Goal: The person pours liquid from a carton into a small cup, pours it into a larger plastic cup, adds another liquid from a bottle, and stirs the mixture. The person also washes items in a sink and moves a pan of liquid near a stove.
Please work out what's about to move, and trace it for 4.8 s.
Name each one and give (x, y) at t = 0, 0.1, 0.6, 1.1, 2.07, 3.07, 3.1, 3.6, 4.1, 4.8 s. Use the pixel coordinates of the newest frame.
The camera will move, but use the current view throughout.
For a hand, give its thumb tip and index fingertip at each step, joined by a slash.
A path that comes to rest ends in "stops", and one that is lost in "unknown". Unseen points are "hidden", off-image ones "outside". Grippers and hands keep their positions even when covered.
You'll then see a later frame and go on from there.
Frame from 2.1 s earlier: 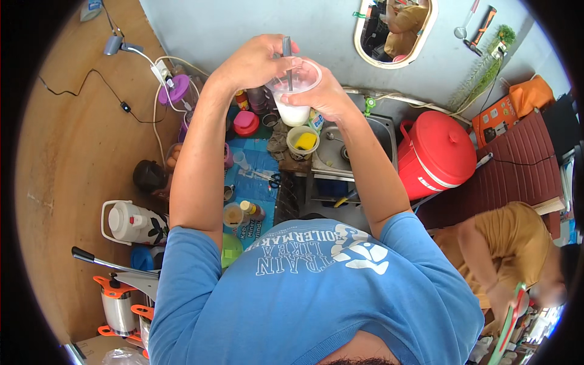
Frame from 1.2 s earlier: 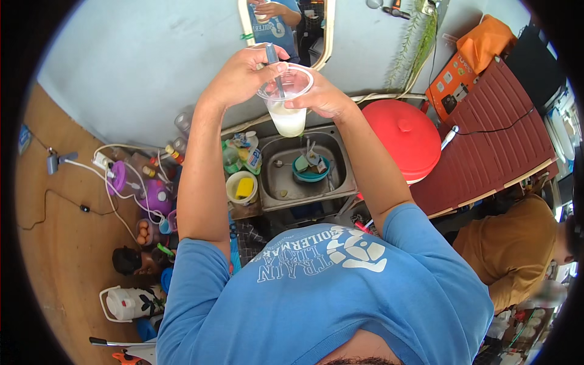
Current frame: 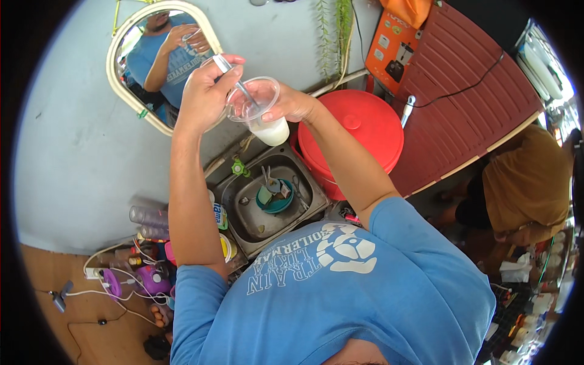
clear plastic cup of white drink: (261, 112) (258, 113) (260, 118) (275, 117) (280, 104) (270, 97) (269, 97) (271, 100) (277, 98) (278, 101)
metal spoon: (237, 82) (238, 88) (242, 93) (258, 93) (258, 83) (254, 72) (253, 74) (254, 73) (263, 70) (266, 69)
left hand: (238, 67)/(244, 61) (240, 72)/(245, 68) (244, 74)/(249, 71) (264, 77)/(267, 77) (259, 62)/(261, 60) (263, 54)/(266, 50) (259, 54)/(263, 48) (263, 54)/(269, 49) (270, 52)/(276, 48) (273, 55)/(281, 54)
right hand: (261, 117)/(232, 98) (258, 121)/(233, 100) (259, 127)/(233, 104) (272, 121)/(250, 101) (283, 106)/(252, 91) (293, 68)/(225, 102) (292, 69)/(224, 104) (293, 73)/(224, 107) (304, 65)/(245, 98) (306, 62)/(253, 100)

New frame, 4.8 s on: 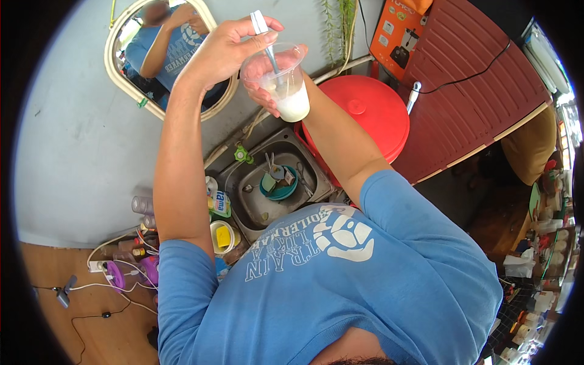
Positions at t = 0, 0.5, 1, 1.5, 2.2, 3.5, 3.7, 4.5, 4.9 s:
clear plastic cup of white drink: (282, 83) (281, 85) (289, 84) (303, 100) (221, 205) (483, 303) (484, 315) (524, 269) (527, 266)
metal spoon: (269, 51) (266, 57) (280, 54) (240, 115) (205, 188) (494, 292) (495, 309) (527, 280) (529, 278)
green-handled knife: hidden hidden hidden hidden (183, 311) (482, 210) (485, 222) (523, 199) (525, 207)
left hand: (276, 37)/(284, 36) (266, 26)/(275, 25) (281, 35)/(290, 34) (285, 64)/(270, 69) (181, 308)/(178, 314) (465, 197)/(467, 191) (474, 204)/(470, 199) (516, 191)/(515, 191) (520, 199)/(519, 199)
right hand: (310, 44)/(256, 82) (308, 44)/(253, 88) (319, 44)/(258, 88) (292, 64)/(280, 98) (215, 193)/(216, 201) (478, 322)/(480, 293) (478, 330)/(487, 303) (523, 275)/(525, 267) (528, 266)/(527, 268)

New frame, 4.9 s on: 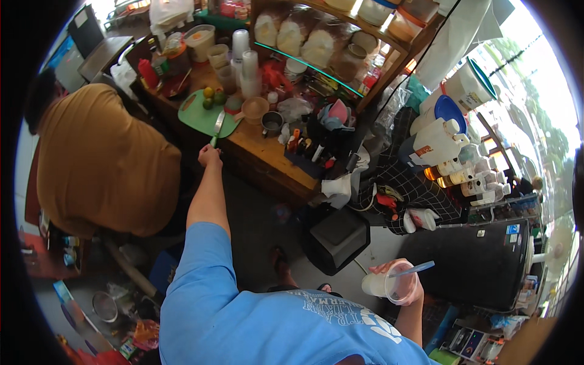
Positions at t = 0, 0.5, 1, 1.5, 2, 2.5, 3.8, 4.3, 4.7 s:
clear plastic cup of white drink: (391, 284) (369, 267) (340, 274) (388, 290) (399, 291) (403, 281) (361, 246) (386, 245) (416, 256)
metal spoon: (412, 271) (393, 260) (393, 280) (392, 298) hidden hidden hidden (395, 256) (422, 261)
left hand: (208, 141)/(209, 142) (236, 148)/(230, 146) (372, 270)/(381, 260) (392, 297)/(392, 294) (408, 301)/(404, 299) (416, 290)/(413, 289) (371, 259)/(363, 251) (406, 253)/(399, 246) (434, 259)/(428, 250)
right hand: (399, 304)/(389, 268) (372, 289)/(369, 249) (338, 292)/(335, 251) (383, 306)/(384, 273) (390, 306)/(395, 277) (390, 296)/(401, 266) (339, 258)/(364, 222) (366, 255)/(396, 226) (399, 261)/(427, 236)

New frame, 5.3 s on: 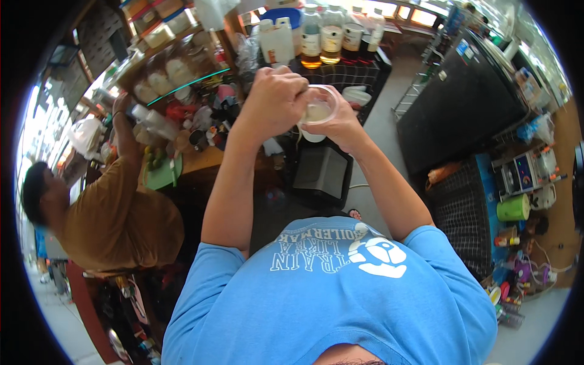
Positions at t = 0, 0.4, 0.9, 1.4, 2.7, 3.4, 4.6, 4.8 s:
clear plastic cup of white drink: (317, 109) (297, 122) (294, 125) (298, 132) (276, 144) (314, 145) (498, 191) (506, 204)
metal spoon: hidden hidden hidden hidden (259, 144) hidden (506, 190) (514, 204)
left hand: (317, 92)/(302, 94) (295, 107)/(285, 110) (289, 110)/(282, 111) (295, 116)/(287, 117) (218, 151)/(199, 122) (314, 142)/(311, 135) (513, 187)/(510, 184) (520, 201)/(518, 199)
right hand: (303, 126)/(308, 89) (283, 138)/(284, 102) (281, 143)/(283, 105) (282, 145)/(285, 110) (270, 163)/(271, 128) (307, 164)/(309, 129) (493, 192)/(502, 178) (501, 203)/(509, 192)

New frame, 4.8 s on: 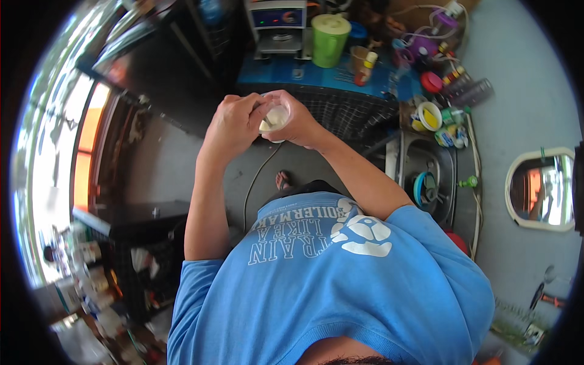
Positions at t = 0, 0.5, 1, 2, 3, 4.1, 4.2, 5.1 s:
clear plastic cup of white drink: (275, 116) (326, 33) (363, 8) (404, 15) (423, 79) (421, 215) (418, 191) (382, 74)
metal spoon: (267, 120) (316, 35) (351, 7) (392, 10) (388, 36) hidden hidden hidden
left hand: (266, 103)/(264, 101) (324, 21)/(320, 23) outside/(354, 1) (385, 15)/(386, 10) (388, 30)/(383, 31) (374, 42)/(371, 36) (369, 48)/(366, 43) (326, 54)/(327, 49)
right hand: (263, 135)/(261, 97) (309, 53)/(320, 31) (344, 24)/(353, 11) (389, 26)/(394, 16) (405, 95)/(422, 96) (399, 217)/(419, 220) (396, 194)/(416, 195) (371, 82)/(385, 76)

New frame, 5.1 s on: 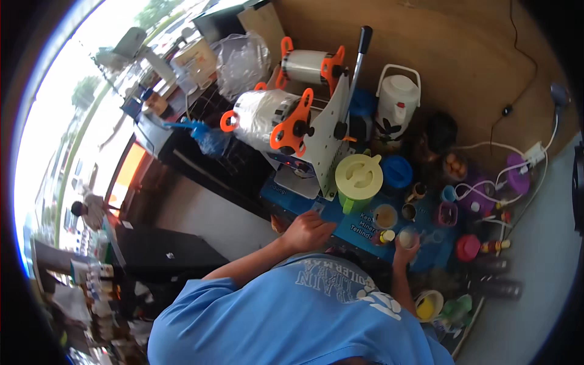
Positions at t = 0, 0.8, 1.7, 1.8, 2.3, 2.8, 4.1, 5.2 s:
small clear measuring cup: hidden (188, 74) (370, 333) (376, 338) (398, 353) (410, 355) hidden hidden
green tap handle: outside outside outside outside outside (415, 350) outside outside
left hand: (327, 230)/(331, 225) (184, 75)/(183, 69) (355, 325)/(364, 330) (364, 329)/(372, 333) outside (416, 362)/(418, 356) outside (342, 294)/(351, 288)
right hand: (397, 236)/(417, 231) (399, 252)/(417, 247) (365, 321)/(396, 310) (367, 327)/(398, 317) (398, 352)/(403, 359) (409, 349)/(415, 354) (414, 346)/(414, 345) (400, 315)/(398, 309)

